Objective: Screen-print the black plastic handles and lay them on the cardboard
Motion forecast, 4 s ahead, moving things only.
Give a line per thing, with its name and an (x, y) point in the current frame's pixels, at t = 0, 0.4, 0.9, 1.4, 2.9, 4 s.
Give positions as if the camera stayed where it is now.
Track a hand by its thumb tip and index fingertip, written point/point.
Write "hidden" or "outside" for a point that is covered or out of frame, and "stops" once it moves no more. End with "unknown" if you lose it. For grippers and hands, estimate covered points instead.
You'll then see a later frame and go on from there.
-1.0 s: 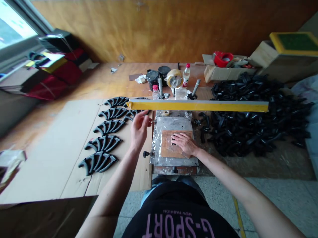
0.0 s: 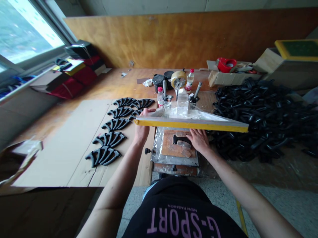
aluminium screen-printing frame with green mesh: (185, 116) (181, 129) (178, 139) (178, 139) (178, 139) (181, 137)
small ink-covered squeegee: (182, 104) (182, 118) (183, 143) (178, 127) (181, 94) (181, 94)
black plastic handle: (181, 139) hidden hidden hidden (147, 145) hidden
right hand: (187, 136)/(188, 130) (186, 121)/(187, 111) (184, 143)/(181, 146) (177, 131)/(174, 123) (207, 133)/(202, 126) unknown

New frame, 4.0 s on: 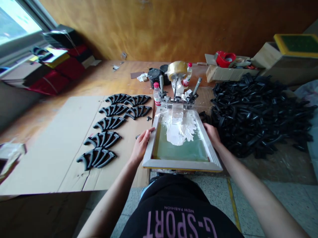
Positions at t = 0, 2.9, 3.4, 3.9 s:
aluminium screen-printing frame with green mesh: (180, 138) (190, 101) (179, 138) (176, 139)
small ink-covered squeegee: (177, 114) (177, 114) (177, 114) (176, 135)
left hand: (150, 131)/(154, 129) (141, 101)/(150, 108) (151, 136)/(153, 132) (156, 142)/(154, 136)

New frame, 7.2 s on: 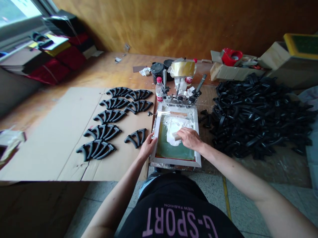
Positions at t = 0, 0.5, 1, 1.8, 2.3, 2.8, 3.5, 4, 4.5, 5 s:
aluminium screen-printing frame with green mesh: (176, 135) (176, 135) (188, 115) (190, 95) (190, 95) (181, 131) (177, 135) (177, 135) (190, 107) (201, 96)
small ink-covered squeegee: (177, 136) (179, 142) (182, 100) (182, 100) (182, 100) (182, 100) (183, 142) (180, 126) (181, 93) hidden
black plastic handle: hidden hidden (179, 136) (140, 142) (128, 145) stops
black plastic handle: hidden hidden hidden (224, 131) (186, 135) hidden hidden hidden (180, 135) (152, 146)
left hand: (156, 138)/(155, 134) (157, 138)/(155, 133) (142, 105)/(153, 106) unknown
right hand: (182, 137)/(179, 137) (179, 141)/(176, 140) (200, 114)/(200, 117) (219, 134)/(215, 135) (187, 134)/(185, 132) (202, 127)/(198, 125) (186, 140)/(180, 143) (178, 131)/(173, 127) unknown

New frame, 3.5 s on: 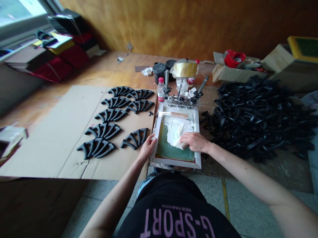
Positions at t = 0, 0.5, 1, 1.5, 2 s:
aluminium screen-printing frame with green mesh: (177, 136) (177, 136) (191, 108) (203, 97) (203, 97)
small ink-covered squeegee: (183, 143) (180, 127) (182, 94) hidden hidden
black plastic handle: hidden hidden (180, 136) (152, 146) (117, 153)
left hand: (156, 138)/(155, 135) (156, 138)/(155, 134) (145, 99)/(154, 99) (156, 144)/(163, 149) (123, 149)/(129, 158)
right hand: (186, 141)/(180, 143) (179, 132)/(174, 128) unknown

